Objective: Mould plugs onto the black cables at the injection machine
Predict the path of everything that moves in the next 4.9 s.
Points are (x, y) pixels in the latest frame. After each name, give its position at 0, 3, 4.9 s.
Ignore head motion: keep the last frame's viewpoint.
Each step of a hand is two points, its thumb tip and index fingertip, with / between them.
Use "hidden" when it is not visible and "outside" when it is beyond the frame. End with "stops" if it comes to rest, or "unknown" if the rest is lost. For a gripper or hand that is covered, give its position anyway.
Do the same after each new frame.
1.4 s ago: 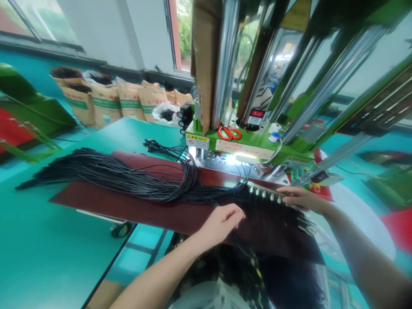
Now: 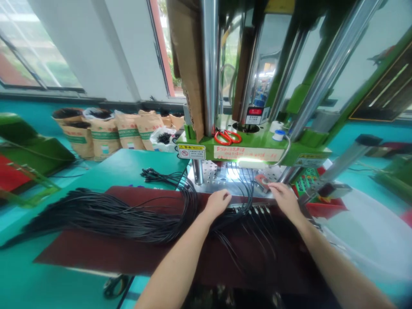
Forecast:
slotted metal jig bar: (250, 205) (234, 204) (243, 204)
bunch of black cables with moulded plugs: (245, 186) (263, 204) (180, 190)
left hand: (230, 196)/(230, 200) (265, 192)/(276, 198) (174, 174)/(170, 172)

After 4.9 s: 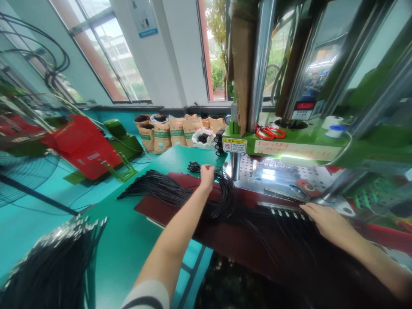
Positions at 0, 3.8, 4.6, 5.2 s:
slotted metal jig bar: (281, 207) (279, 167) (281, 167) hidden
bunch of black cables with metal connectors: (288, 230) (277, 195) (279, 195) (284, 194)
right hand: (321, 217)/(300, 207) (288, 172)/(284, 170) (281, 169)/(278, 170) (288, 169)/(285, 168)

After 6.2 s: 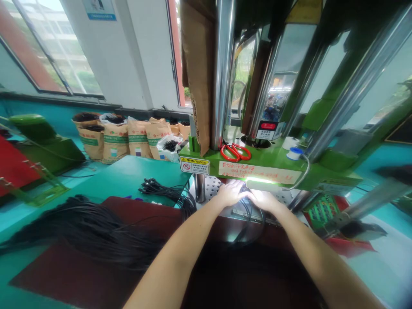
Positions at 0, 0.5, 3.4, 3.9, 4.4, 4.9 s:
bunch of black cables with metal connectors: (251, 215) (249, 216) (248, 237) stops
left hand: (245, 192)/(245, 182) (244, 191)/(241, 181) (165, 308)/(159, 293) (159, 308)/(153, 296) outside/(154, 293) outside
right hand: (247, 192)/(246, 188) (251, 187)/(247, 187) outside outside outside outside

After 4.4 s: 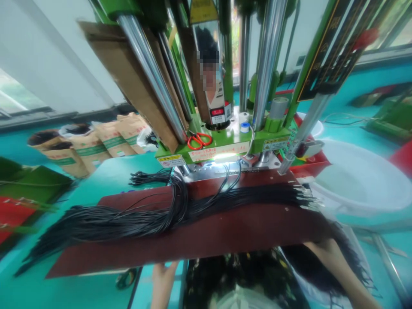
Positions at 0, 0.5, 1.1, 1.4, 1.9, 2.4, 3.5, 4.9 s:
bunch of black cables with metal connectors: hidden hidden (263, 192) (260, 186) (257, 182) (284, 214) (301, 213) (304, 194)
left hand: (179, 252)/(173, 246) (219, 296)/(223, 256) (251, 193)/(253, 194) (248, 187)/(249, 185) (251, 189)/(248, 195) (266, 219)/(259, 229) (302, 219)/(296, 229) (304, 199)/(298, 203)
right hand: (302, 234)/(304, 232) (307, 238)/(302, 233) (308, 238)/(299, 223) (309, 239)/(298, 226) (346, 235)/(339, 217) (312, 190)/(304, 179) (310, 208)/(301, 195) (321, 193)/(324, 195)

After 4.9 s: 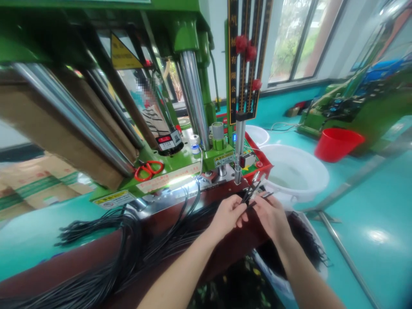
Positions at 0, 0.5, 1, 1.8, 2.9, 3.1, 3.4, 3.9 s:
bunch of black cables with metal connectors: (247, 200) (253, 202) (255, 208) (256, 229) (236, 265) (233, 266) (214, 251) (207, 251)
left hand: (247, 204)/(245, 209) (249, 206)/(249, 214) (256, 211)/(254, 221) (226, 210)/(225, 211) (237, 240)/(248, 249) (236, 237)/(247, 246) (212, 225)/(219, 232) (210, 228)/(209, 233)
right hand: (256, 196)/(259, 197) (276, 192)/(279, 197) (275, 198)/(270, 191) (264, 211)/(255, 211) (220, 229)/(208, 230) (217, 237)/(205, 235) (219, 187)/(215, 181) (225, 205)/(224, 207)

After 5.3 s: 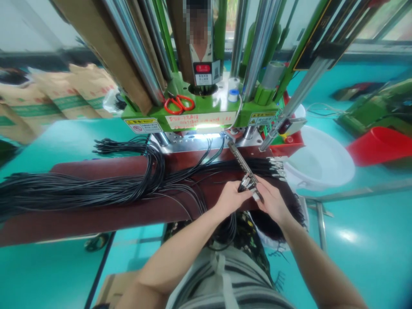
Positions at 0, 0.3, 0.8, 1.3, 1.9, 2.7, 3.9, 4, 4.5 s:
slotted metal jig bar: (242, 162) (244, 161) (243, 163) (240, 166) (241, 166) (242, 171) (239, 175) stops
bunch of black cables with metal connectors: (236, 203) (227, 194) (235, 199) (234, 198) (235, 198) (231, 203) (228, 205) stops
left hand: (254, 191)/(249, 195) (235, 173)/(238, 180) (251, 188)/(243, 189) (250, 188)/(242, 190) (246, 181)/(239, 187) (224, 170)/(224, 178) (228, 175)/(224, 183) (227, 176)/(224, 183) (212, 169)/(217, 177)

